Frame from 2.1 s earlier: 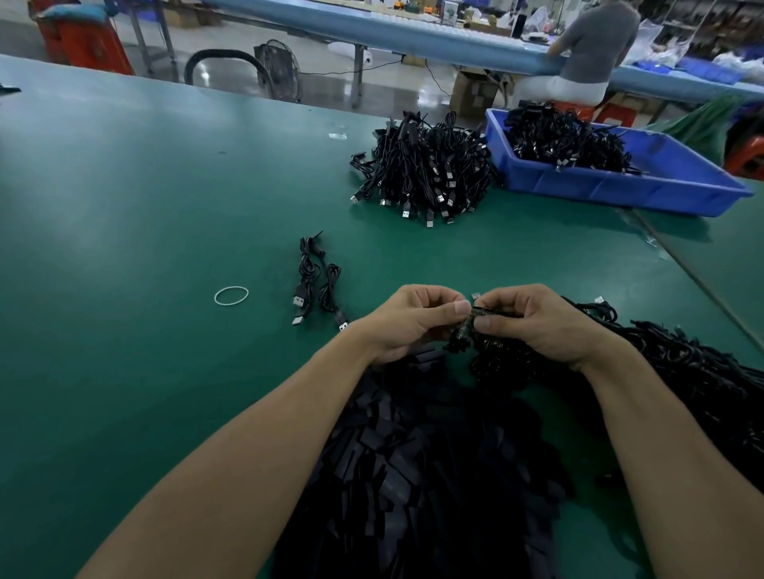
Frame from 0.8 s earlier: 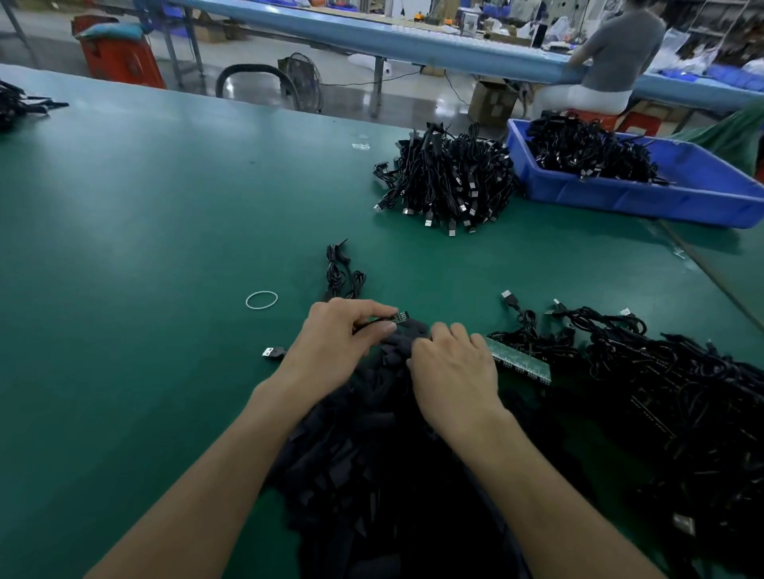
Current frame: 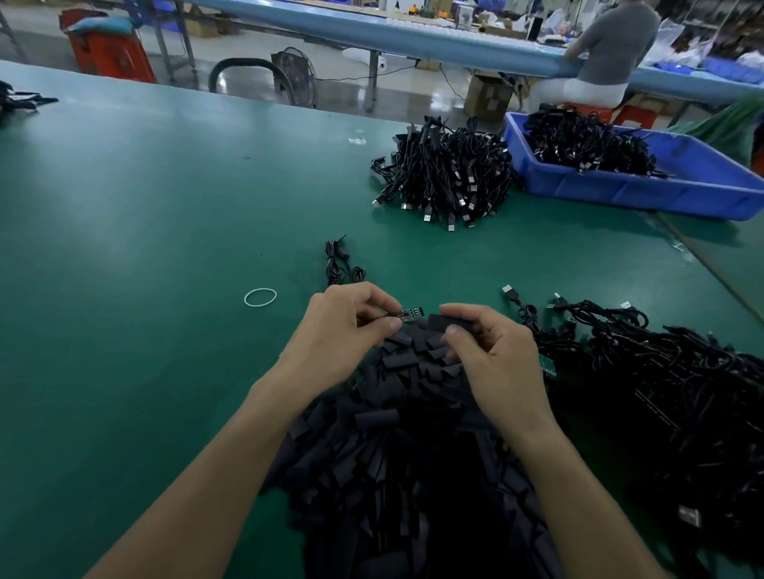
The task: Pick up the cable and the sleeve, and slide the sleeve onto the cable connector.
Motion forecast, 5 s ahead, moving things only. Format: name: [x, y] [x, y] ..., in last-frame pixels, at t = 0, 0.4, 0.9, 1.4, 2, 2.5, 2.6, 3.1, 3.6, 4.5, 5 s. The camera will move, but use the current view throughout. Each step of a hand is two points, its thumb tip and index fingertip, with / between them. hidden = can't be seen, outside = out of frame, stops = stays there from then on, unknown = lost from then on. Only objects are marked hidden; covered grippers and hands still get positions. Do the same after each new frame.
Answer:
coiled black USB cable: [400, 316] [409, 315] [414, 318] [419, 331] [420, 326] [417, 330] [417, 331] [415, 328] [412, 332] [339, 249] [337, 275]
black sleeve: [446, 322] [453, 322] [451, 321] [450, 333] [451, 329] [448, 333] [448, 333] [445, 313] [437, 308] hidden hidden
green circuit board strip with attached black cables: [547, 356] [547, 356] [547, 356] [547, 356] [547, 356] [547, 356] [547, 356] [547, 356] [547, 356] [519, 354] [530, 356]
left hand: [398, 322]/[400, 314] [404, 321]/[403, 315] [409, 322]/[408, 320] [412, 335]/[414, 327] [411, 323]/[410, 338] [416, 330]/[406, 344] [417, 330]/[405, 346] [414, 330]/[414, 344] [421, 330]/[420, 347] [354, 250]/[341, 262] [484, 314]/[478, 310]
right hand: [446, 325]/[438, 306] [444, 323]/[448, 307] [440, 321]/[446, 306] [432, 338]/[430, 318] [441, 330]/[441, 319] [436, 334]/[433, 325] [434, 335]/[433, 324] [450, 312]/[464, 295] [431, 314]/[452, 286] [492, 369]/[479, 330] [486, 328]/[496, 322]

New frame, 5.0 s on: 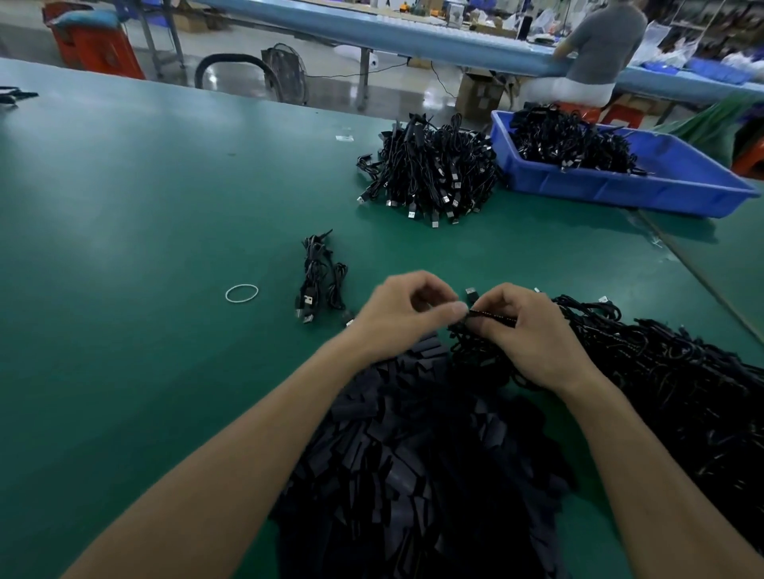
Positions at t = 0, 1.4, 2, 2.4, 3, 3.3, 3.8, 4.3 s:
coiled black USB cable: [463, 332] [462, 263] [350, 241] [370, 287] [364, 296] [377, 310] [386, 310] [390, 308]
black sleeve: hidden hidden hidden hidden [394, 318] [425, 313] stops
green circuit board strip with attached black cables: [492, 344] [531, 282] [488, 329] [503, 382] stops
left hand: [461, 308]/[454, 303] [366, 220]/[371, 228] [343, 242]/[360, 224] [362, 288]/[371, 288] [361, 293]/[360, 300] [373, 308]/[371, 310] [378, 308]/[375, 316] [384, 306]/[380, 317]
right hand: [463, 321]/[472, 315] [585, 240]/[597, 247] [485, 316]/[484, 318] [402, 338]/[384, 330] [404, 313]/[396, 322] [423, 312]/[415, 297] [413, 308]/[413, 300] [413, 306]/[413, 297]

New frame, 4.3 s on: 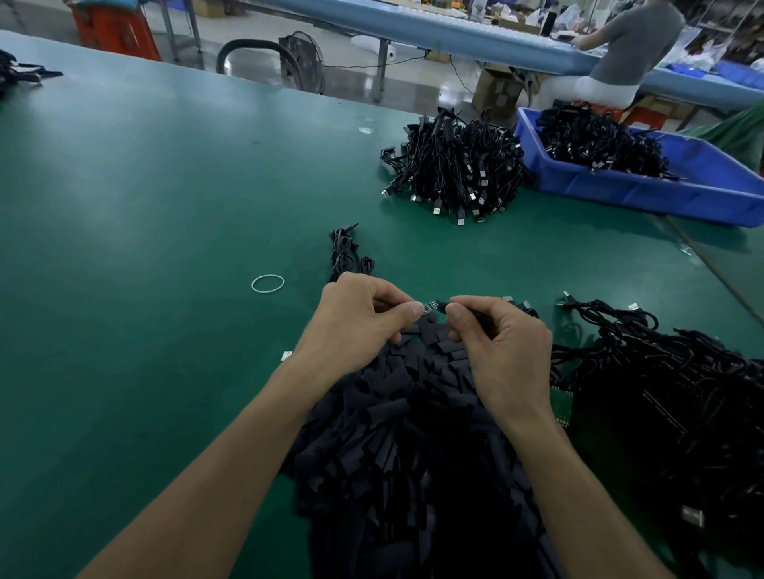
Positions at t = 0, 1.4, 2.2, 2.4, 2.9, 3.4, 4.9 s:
coiled black USB cable: [426, 307] [424, 315] [430, 322] [430, 320] [423, 310] [408, 319] [341, 258]
black sleeve: [461, 312] [454, 316] [460, 322] [458, 313] [447, 298] [450, 297] [346, 221]
green circuit board strip with attached black cables: [561, 394] [561, 394] [561, 394] [561, 394] [561, 394] [561, 394] [549, 349]
left hand: [419, 304]/[416, 315] [424, 308]/[417, 331] [426, 318]/[418, 337] [426, 317]/[422, 338] [419, 306]/[421, 329] [427, 313]/[431, 326] [523, 320]/[513, 319]
right hand: [450, 306]/[450, 297] [449, 316]/[448, 306] [447, 324]/[444, 311] [449, 315]/[459, 287] [441, 312]/[470, 274] [454, 296]/[465, 280] [526, 309]/[532, 311]

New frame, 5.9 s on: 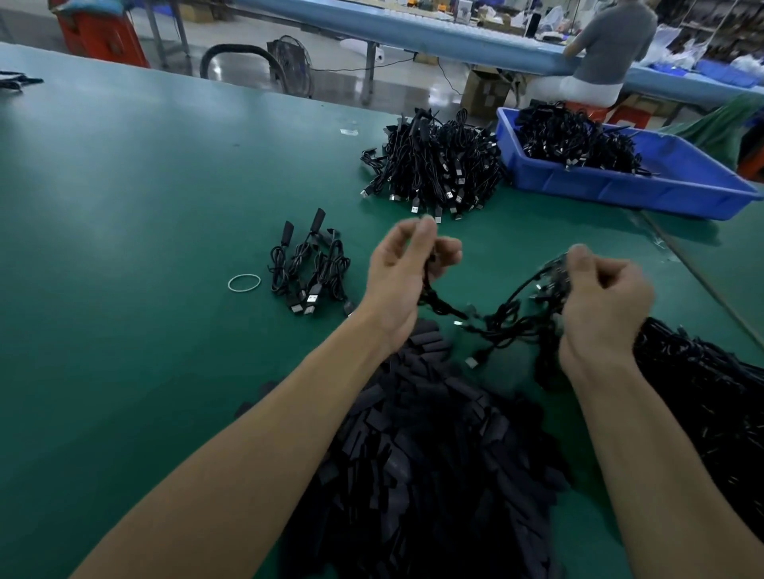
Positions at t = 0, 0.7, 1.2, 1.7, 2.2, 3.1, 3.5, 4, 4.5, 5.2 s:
coiled black USB cable: [434, 293] [356, 267] [372, 303] [385, 311] [391, 305] [395, 305] [393, 308] [398, 314] stops
black sleeve: hidden hidden [396, 340] [433, 317] [435, 310] [431, 309] [431, 312] [429, 318] stops
green circuit board strip with attached black cables: [535, 304] [448, 369] stops
left hand: [430, 227]/[441, 237] [349, 269]/[361, 258] [371, 304]/[372, 298] [383, 308]/[386, 314] [385, 303]/[389, 307] [390, 301]/[393, 309] [388, 303]/[394, 308] [400, 308]/[379, 323] [394, 306]/[386, 332] [395, 311]/[387, 336]
right hand: [581, 246]/[585, 259] [400, 340]/[401, 331] [373, 351]/[379, 333] [427, 313]/[428, 307] [422, 312]/[426, 294] [420, 307]/[425, 295] [416, 312]/[419, 299] [416, 318]/[416, 307] [416, 320]/[416, 305] [410, 325]/[412, 308]

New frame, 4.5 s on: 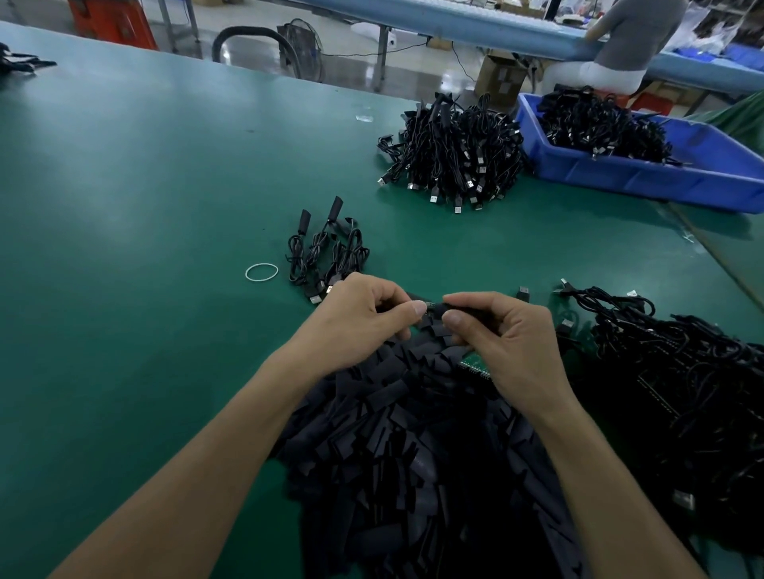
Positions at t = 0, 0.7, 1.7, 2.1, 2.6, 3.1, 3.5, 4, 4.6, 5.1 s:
coiled black USB cable: [425, 308] [425, 310] [422, 305] [406, 312] [409, 309] [331, 221] [327, 252] hidden hidden hidden
black sleeve: [456, 312] [456, 314] [449, 291] [442, 291] [488, 275] hidden hidden hidden hidden hidden
coiled black USB cable: hidden hidden hidden hidden hidden hidden [488, 326] [496, 335] [431, 287] [379, 250]
green circuit board strip with attached black cables: [477, 368] [477, 368] [477, 368] [477, 368] [477, 368] [499, 367] [511, 335] [524, 347] [577, 302] [462, 355]
left hand: [421, 299]/[412, 326] [422, 304]/[414, 330] [418, 301]/[416, 328] [423, 307]/[422, 334] [416, 328]/[418, 305] [340, 229]/[326, 231] [488, 297]/[481, 290] [511, 313]/[499, 316] [441, 197]/[446, 222] [372, 252]/[386, 222]
right hand: [446, 315]/[446, 298] [439, 319]/[441, 301] [455, 293]/[468, 272] [436, 296]/[457, 268] [484, 271]/[506, 262] [474, 374]/[466, 360] [509, 306]/[501, 307] [512, 308]/[499, 313] [593, 257]/[591, 257] [397, 359]/[395, 347]

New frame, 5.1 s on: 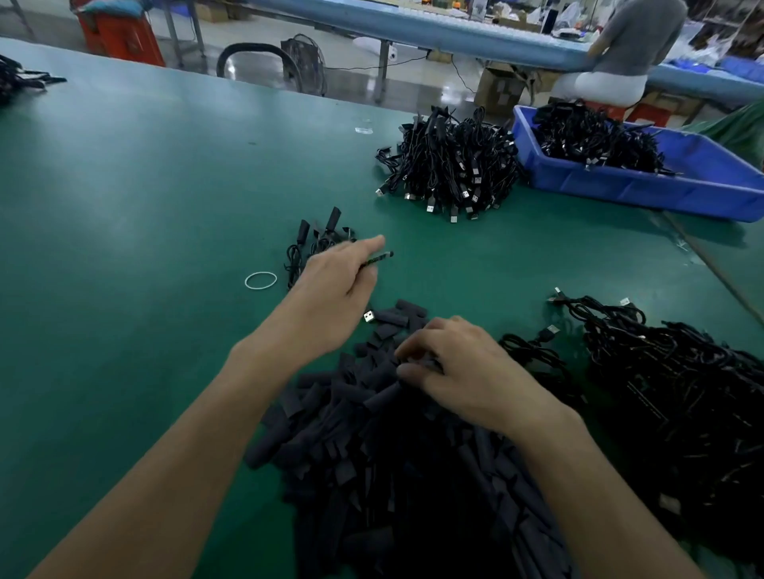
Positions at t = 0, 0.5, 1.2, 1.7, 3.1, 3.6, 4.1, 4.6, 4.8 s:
coiled black USB cable: [374, 259] [384, 300] [410, 308] [412, 307] [411, 303] [412, 304] [411, 304] [414, 313] [417, 309]
black sleeve: hidden [420, 352] [452, 309] [446, 310] [446, 307] [446, 309] [442, 308] [443, 321] [444, 315]
left hand: [367, 261]/[381, 232] [387, 303]/[390, 302] [404, 305]/[406, 314] [403, 303]/[406, 313] [400, 294]/[401, 308] [400, 295]/[402, 309] [400, 297]/[402, 310] [417, 314]/[405, 307] [414, 303]/[402, 317]
right hand: [391, 365]/[390, 354] [403, 358]/[416, 356] [440, 307]/[441, 295] [432, 310]/[436, 295] [437, 308]/[439, 293] [438, 308]/[442, 296] [431, 312]/[436, 292] [424, 326]/[421, 311] [435, 317]/[436, 304]

